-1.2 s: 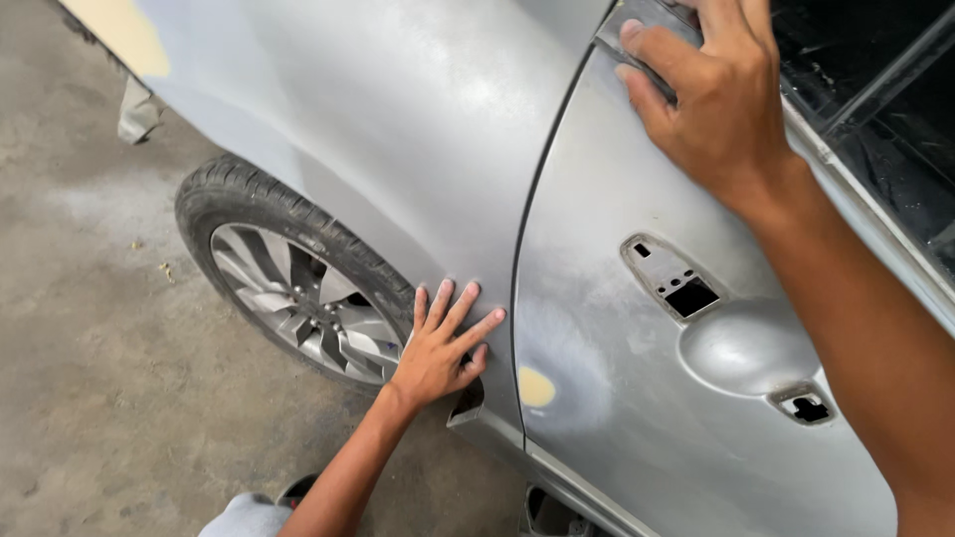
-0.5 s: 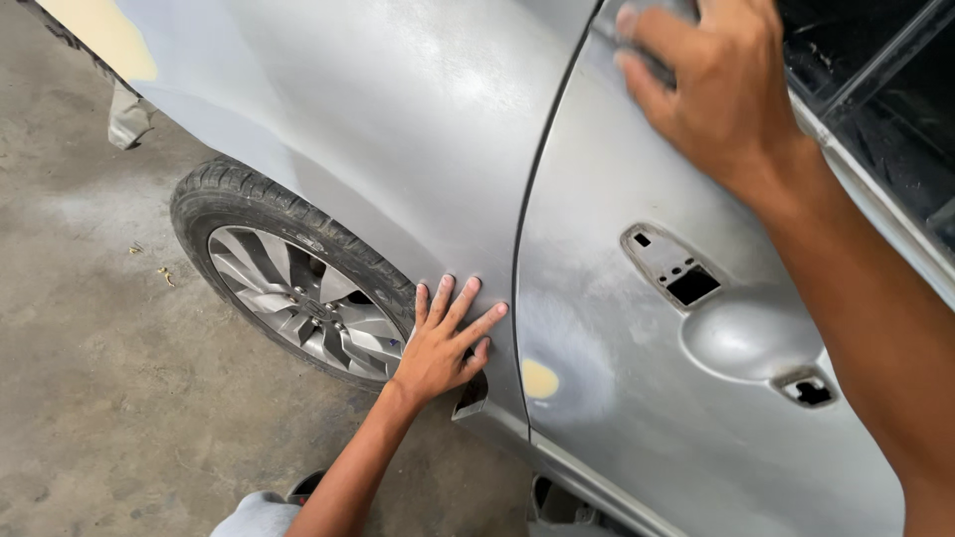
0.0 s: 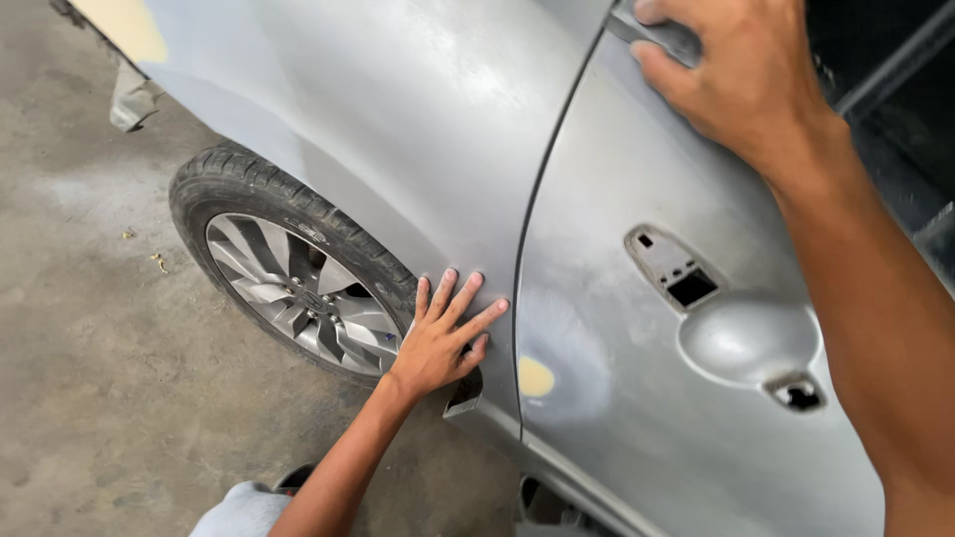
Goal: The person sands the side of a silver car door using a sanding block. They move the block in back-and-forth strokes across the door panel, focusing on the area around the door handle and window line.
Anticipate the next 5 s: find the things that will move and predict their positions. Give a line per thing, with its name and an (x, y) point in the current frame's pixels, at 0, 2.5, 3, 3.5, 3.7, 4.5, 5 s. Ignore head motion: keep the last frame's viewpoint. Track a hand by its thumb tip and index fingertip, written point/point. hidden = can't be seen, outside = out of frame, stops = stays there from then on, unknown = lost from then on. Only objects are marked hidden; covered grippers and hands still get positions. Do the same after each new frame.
gray sanding block: (657, 30) hidden (686, 28) (670, 39) (683, 35) (724, 9) (729, 1)
right hand: (666, 46)/(664, 14) (654, 71)/(677, 34) (665, 50)/(682, 17) (677, 56)/(683, 21) (681, 56)/(694, 28) (705, 64)/(706, 31) (701, 65)/(703, 38)

